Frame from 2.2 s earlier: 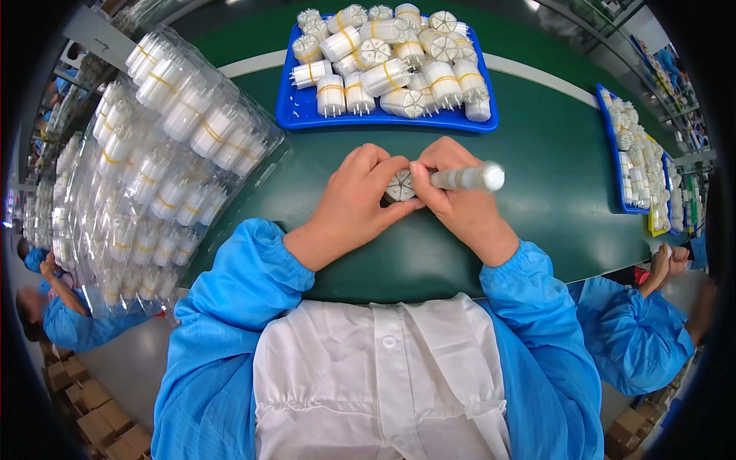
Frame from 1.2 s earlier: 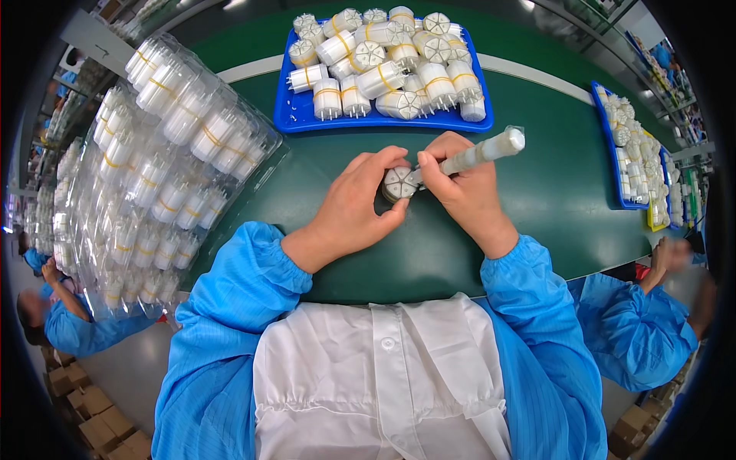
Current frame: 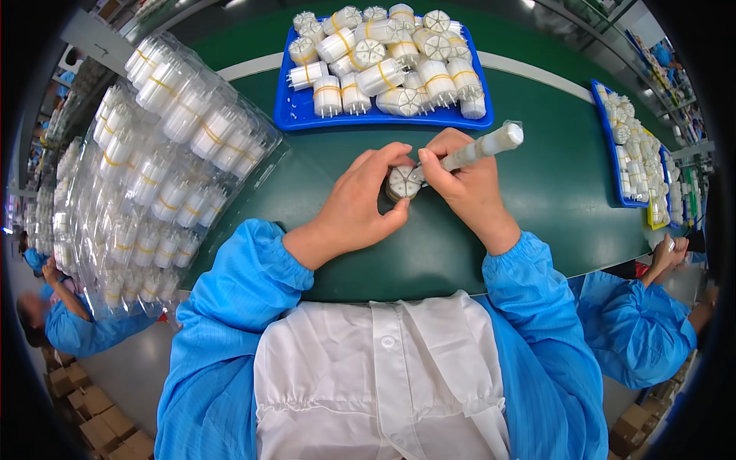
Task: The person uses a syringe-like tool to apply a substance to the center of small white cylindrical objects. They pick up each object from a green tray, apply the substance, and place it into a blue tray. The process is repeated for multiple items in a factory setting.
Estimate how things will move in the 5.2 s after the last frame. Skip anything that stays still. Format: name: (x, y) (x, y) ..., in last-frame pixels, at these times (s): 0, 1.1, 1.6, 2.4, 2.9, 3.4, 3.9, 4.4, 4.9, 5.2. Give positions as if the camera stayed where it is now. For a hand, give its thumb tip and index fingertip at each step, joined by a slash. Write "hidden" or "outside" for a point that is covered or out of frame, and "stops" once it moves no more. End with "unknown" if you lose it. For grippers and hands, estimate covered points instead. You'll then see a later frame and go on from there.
syringe-like applicator tool: (471, 152) (475, 150) (477, 150) (448, 129) (440, 120) (436, 122) (442, 130) (490, 142) (475, 158) (487, 145)
white cylindrical bundle with yellow band: (403, 183) hidden hidden (316, 151) stops
white cylindrical bundle with yellow band: (378, 77) hidden (392, 79) (386, 172) (385, 167) (385, 168) (384, 169) (411, 176) stops
left hand: (402, 203)/(406, 146) (384, 94)/(393, 63) (395, 97)/(394, 57) (397, 186)/(397, 153) (396, 183)/(394, 149) unknown
right hand: (418, 156)/(428, 162) (428, 149)/(438, 155) (431, 145)/(442, 150) (421, 135)/(426, 141) (417, 129)/(429, 137) (417, 130)/(428, 138) (428, 133)/(431, 141) (441, 140)/(444, 148) (428, 151)/(437, 157) (435, 142)/(442, 151)

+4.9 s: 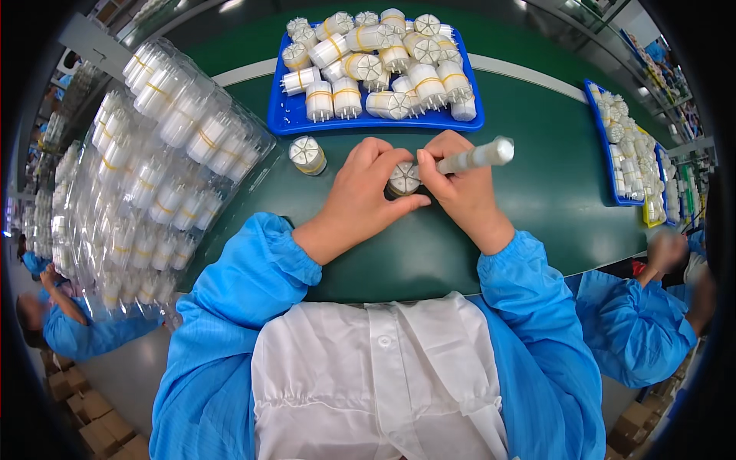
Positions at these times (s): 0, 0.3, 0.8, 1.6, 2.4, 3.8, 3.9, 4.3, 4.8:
syringe-like applicator tool: (466, 160) (477, 147) (479, 147) (470, 147) (473, 140) (462, 160) (462, 159) (461, 160) (451, 173)
white cylindrical bundle with yellow band: (307, 155) (307, 155) (307, 155) (307, 155) (307, 155) (53, 176) (56, 163) hidden hidden
white cylindrical bundle with yellow band: (404, 179) (403, 175) (402, 176) (404, 174) (402, 176) (67, 199) (66, 185) hidden hidden
left hand: (412, 195)/(410, 155) (406, 193)/(405, 142) (408, 192)/(404, 139) (408, 193)/(406, 138) (408, 194)/(411, 156) (54, 169)/(43, 162) (57, 156)/(48, 158) (83, 130)/(77, 142) (80, 148)/(80, 137)
right hand: (419, 154)/(428, 159) (426, 145)/(433, 153) (426, 145)/(433, 152) (420, 150)/(427, 154) (427, 138)/(430, 147) (423, 162)/(432, 171) (421, 163)/(431, 171) (424, 161)/(434, 170) (414, 173)/(424, 178)

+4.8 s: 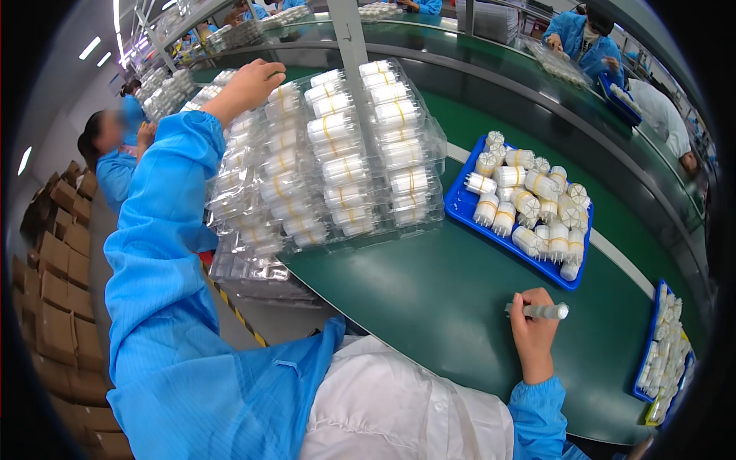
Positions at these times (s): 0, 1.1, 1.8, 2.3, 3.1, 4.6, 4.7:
syringe-like applicator tool: (539, 310) (542, 295) (563, 300) (563, 300) (559, 301) (573, 297) (573, 297)
white cylindrical bundle with yellow band: (526, 202) (528, 213) (511, 297) (512, 297) (511, 296) (498, 270) (499, 270)
left hand: (278, 83)/(282, 75) (529, 230)/(540, 204) (505, 314)/(524, 285) (505, 310)/(529, 272) (504, 307)/(528, 270) (494, 282)/(507, 258) (498, 279)/(510, 253)
right hand: (517, 297)/(521, 304) (520, 287)/(523, 292) (532, 287)/(534, 293) (534, 285)/(535, 291) (531, 285)/(533, 292) (548, 280)/(546, 289) (548, 280)/(546, 289)

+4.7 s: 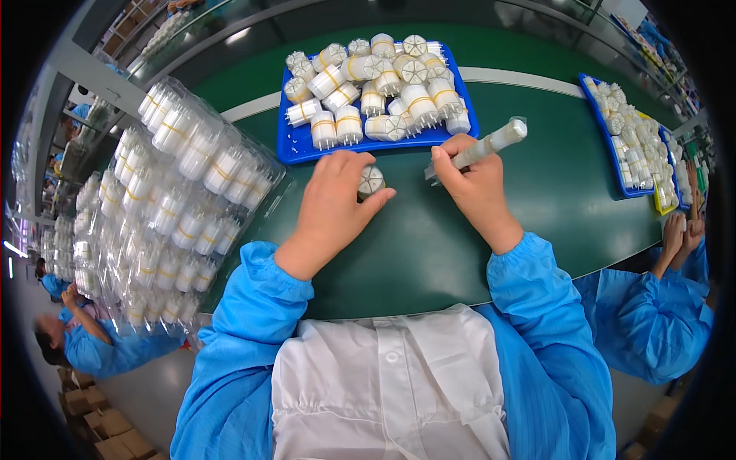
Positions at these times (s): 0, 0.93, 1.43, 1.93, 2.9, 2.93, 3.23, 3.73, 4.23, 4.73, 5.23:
syringe-like applicator tool: (477, 151) (510, 162) (496, 186) (496, 179) (502, 178) (499, 178) (495, 178) (494, 178) (486, 184) stops
white cylindrical bundle with yellow band: (369, 181) (368, 183) (368, 183) (368, 183) (368, 183) (368, 183) (368, 183) (368, 183) (368, 183) (349, 188) (96, 218)
white cylindrical bundle with yellow band: (384, 128) (435, 202) (436, 207) (435, 203) (435, 201) (435, 202) (435, 201) (438, 202) (348, 215) (348, 227) hidden
left hand: (381, 187)/(371, 156) (444, 216)/(443, 180) (442, 222)/(441, 187) (440, 218)/(441, 176) (438, 217)/(438, 173) (440, 218)/(440, 174) (431, 213)/(434, 169) (441, 218)/(442, 175) (361, 222)/(351, 174) (356, 203)/(335, 173) (103, 211)/(88, 211)
right hand: (434, 152)/(440, 162) (462, 158)/(468, 168) (448, 184)/(457, 191) (451, 179)/(459, 186) (454, 175)/(462, 182) (453, 176)/(461, 183) (451, 177)/(460, 184) (448, 178)/(456, 184) (446, 182)/(456, 190) (457, 180)/(464, 186) (456, 182)/(463, 190)

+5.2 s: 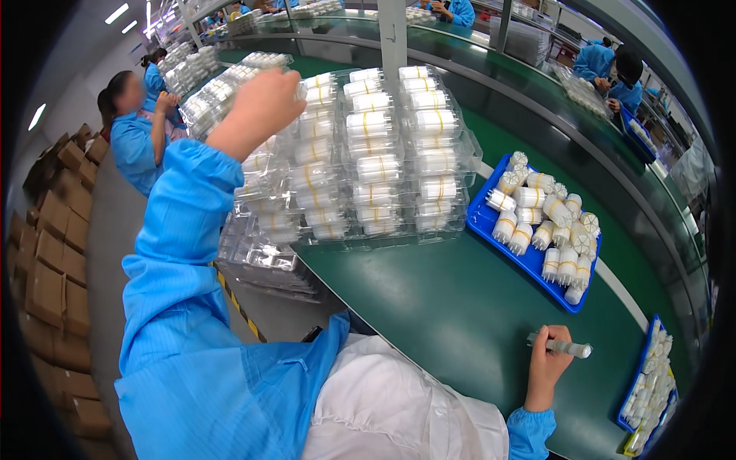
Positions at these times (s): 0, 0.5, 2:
syringe-like applicator tool: (561, 346) (559, 350) (564, 306)
white cylindrical bundle with yellow band: (504, 227) (504, 227) (505, 298)
left hand: (311, 96)/(295, 79) (326, 117)/(327, 99) (498, 316)/(516, 287)
right hand: (544, 329)/(544, 337) (543, 330)/(543, 339) (535, 290)/(534, 297)

